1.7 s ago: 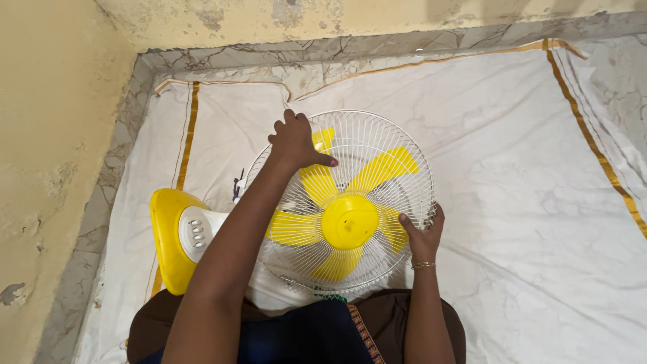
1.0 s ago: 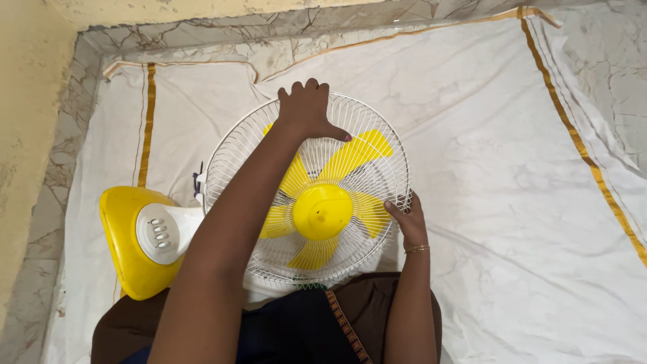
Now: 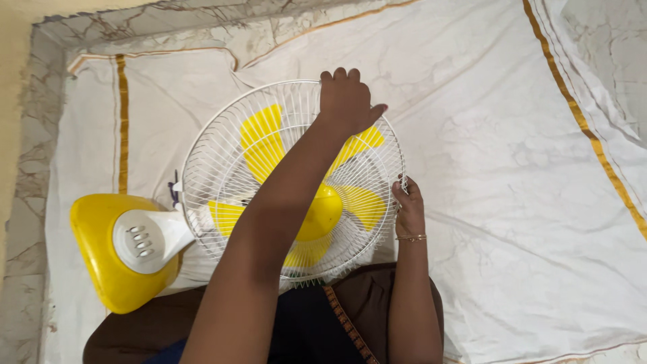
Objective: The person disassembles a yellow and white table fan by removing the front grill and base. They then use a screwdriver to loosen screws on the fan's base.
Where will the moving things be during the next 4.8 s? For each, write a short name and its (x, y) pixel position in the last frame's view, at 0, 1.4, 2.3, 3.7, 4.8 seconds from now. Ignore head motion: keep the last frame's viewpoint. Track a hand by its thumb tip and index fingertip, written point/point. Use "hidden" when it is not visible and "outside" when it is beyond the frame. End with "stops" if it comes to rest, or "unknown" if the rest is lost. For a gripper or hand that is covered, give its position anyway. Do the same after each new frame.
yellow and white table fan: (263, 202) (277, 193) (264, 181) (273, 151) (277, 166)
left hand: (383, 109)/(356, 95) (244, 217)/(198, 191) (209, 221)/(202, 210) (194, 167)/(198, 153) (174, 174)/(185, 160)
right hand: (395, 184)/(400, 177) (391, 195)/(402, 198) (373, 210)/(389, 198) (330, 157)/(332, 149) (322, 176)/(332, 166)

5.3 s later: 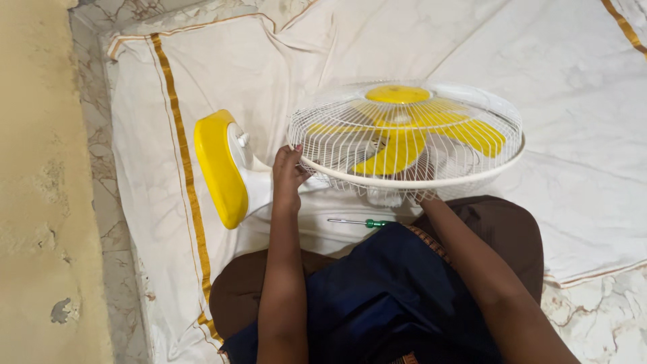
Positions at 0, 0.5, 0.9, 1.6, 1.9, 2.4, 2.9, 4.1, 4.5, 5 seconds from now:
yellow and white table fan: (369, 150) (372, 145) (369, 131) (369, 137) (369, 137) (363, 137) (362, 137) (354, 131) stops
green-handled screwdriver: (364, 222) (364, 222) (364, 222) (375, 228) (377, 228) (411, 241) (368, 221) (340, 196) (349, 197) (344, 200)
left hand: (298, 148)/(301, 147) (292, 154)/(294, 149) (300, 185)/(302, 178) (312, 187)/(319, 182) (318, 187)/(322, 182) (321, 178)/(328, 173) (315, 170)/(328, 164) (319, 171)/(330, 168) stops
right hand: (398, 156)/(408, 144) (400, 148)/(413, 137) (397, 138)/(412, 126) (391, 230)/(389, 220) (391, 230)/(392, 222) (407, 243)/(409, 230) (375, 243)/(384, 239) (341, 212)/(348, 206) (363, 217)/(357, 199) (345, 219)/(345, 205)

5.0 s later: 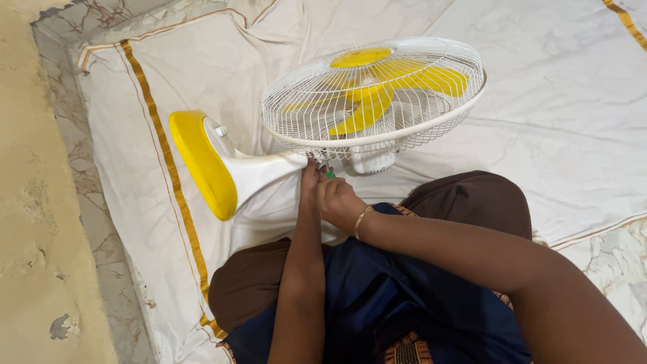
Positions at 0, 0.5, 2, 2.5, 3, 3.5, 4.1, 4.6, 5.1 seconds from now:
yellow and white table fan: (340, 116) (337, 114) (341, 118) (340, 116) (338, 116) (338, 118) (340, 123) (344, 120) (353, 108)
green-handled screwdriver: (331, 175) (327, 168) (338, 172) (340, 174) (345, 183) (380, 203) (382, 192) stops
left hand: (311, 157)/(316, 152) (310, 156)/(311, 151) (312, 156)/(313, 155) (314, 157)/(314, 155) (313, 157)/(315, 155) (310, 158)/(315, 158) (328, 160)/(329, 156) (310, 166)/(301, 166) (234, 165)/(212, 165)
right hand: (333, 194)/(332, 180) (333, 181)/(337, 178) (347, 192)/(343, 174) (342, 183)/(347, 177) (353, 188)/(351, 190) (390, 199)/(387, 194) (373, 148)/(382, 126) (374, 134)/(384, 116) (377, 129)/(385, 115)

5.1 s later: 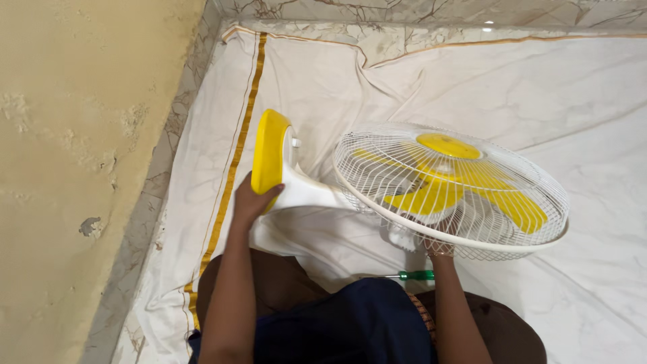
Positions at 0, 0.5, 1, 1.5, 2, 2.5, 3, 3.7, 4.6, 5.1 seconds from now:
yellow and white table fan: (409, 192) (420, 190) (489, 186) (494, 184) (493, 178) (484, 201) (499, 213) (489, 199) (486, 202) (483, 208)
left hand: (279, 185)/(261, 172) (276, 187)/(271, 183) (341, 227)/(341, 212) (355, 252)/(358, 231) (363, 253)/(360, 226) (363, 281)/(367, 250) (337, 223)/(320, 193) (327, 220)/(336, 194) (339, 204)/(346, 203) (345, 245)/(348, 224)
right hand: (420, 219)/(435, 210) (432, 215)/(443, 208) (501, 206)/(519, 199) (512, 202)/(535, 203) (493, 215)/(527, 223) (347, 241)/(382, 214) (370, 280)/(390, 241) (576, 244)/(569, 239) (555, 233)/(545, 224) (553, 243)/(550, 226)

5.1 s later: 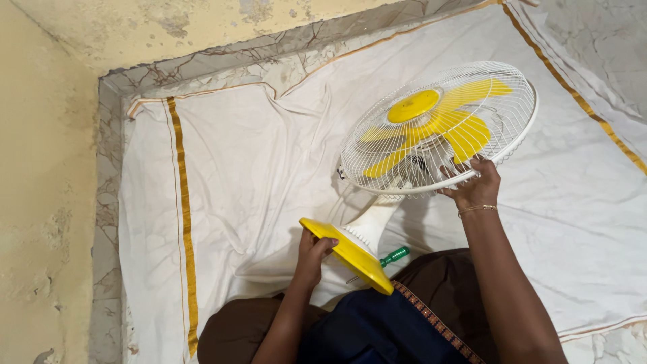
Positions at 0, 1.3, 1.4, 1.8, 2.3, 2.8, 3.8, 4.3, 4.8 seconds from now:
yellow and white table fan: (420, 160) (351, 131) (351, 133) (349, 129) (350, 131) (347, 141) (357, 164) (366, 152) (365, 158)
green-handled screwdriver: (384, 261) (384, 261) (384, 261) (384, 261) (387, 261) (388, 262) (390, 279) (399, 264) (396, 259)
left hand: (331, 240)/(325, 224) (332, 239)/(312, 227) (331, 239)/(312, 226) (329, 237)/(307, 223) (326, 227)/(307, 217) (324, 216)/(309, 209) (341, 213)/(345, 202) (338, 186)/(337, 184) (343, 182)/(338, 181)
right hand: (475, 162)/(469, 153) (399, 111)/(387, 109) (399, 110)/(386, 109) (407, 119)/(406, 119) (397, 259)/(391, 245) (402, 260)/(396, 250) (392, 286)/(384, 293) (398, 276)/(395, 277) (397, 268)/(392, 272)

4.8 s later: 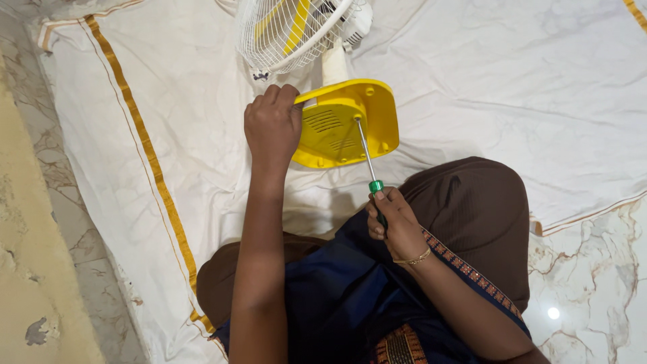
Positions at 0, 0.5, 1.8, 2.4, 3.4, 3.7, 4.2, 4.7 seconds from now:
yellow and white table fan: (323, 63) (326, 62) (326, 51) (325, 51) (322, 39) stops
green-handled screwdriver: (375, 183) (373, 181) (414, 171) (374, 86) (417, 98) (395, 173) (395, 166) (392, 163)
left hand: (301, 100)/(293, 99) (302, 102)/(295, 101) (296, 111)/(294, 111) (304, 131)/(270, 119) (313, 123)/(296, 115) stops
right hand: (378, 193)/(373, 198) (378, 190)/(370, 197) (411, 179)/(430, 171) (370, 97)/(383, 93) (410, 118)/(429, 85) (395, 187)/(398, 164) (392, 181)/(395, 160) (392, 179)/(388, 162)

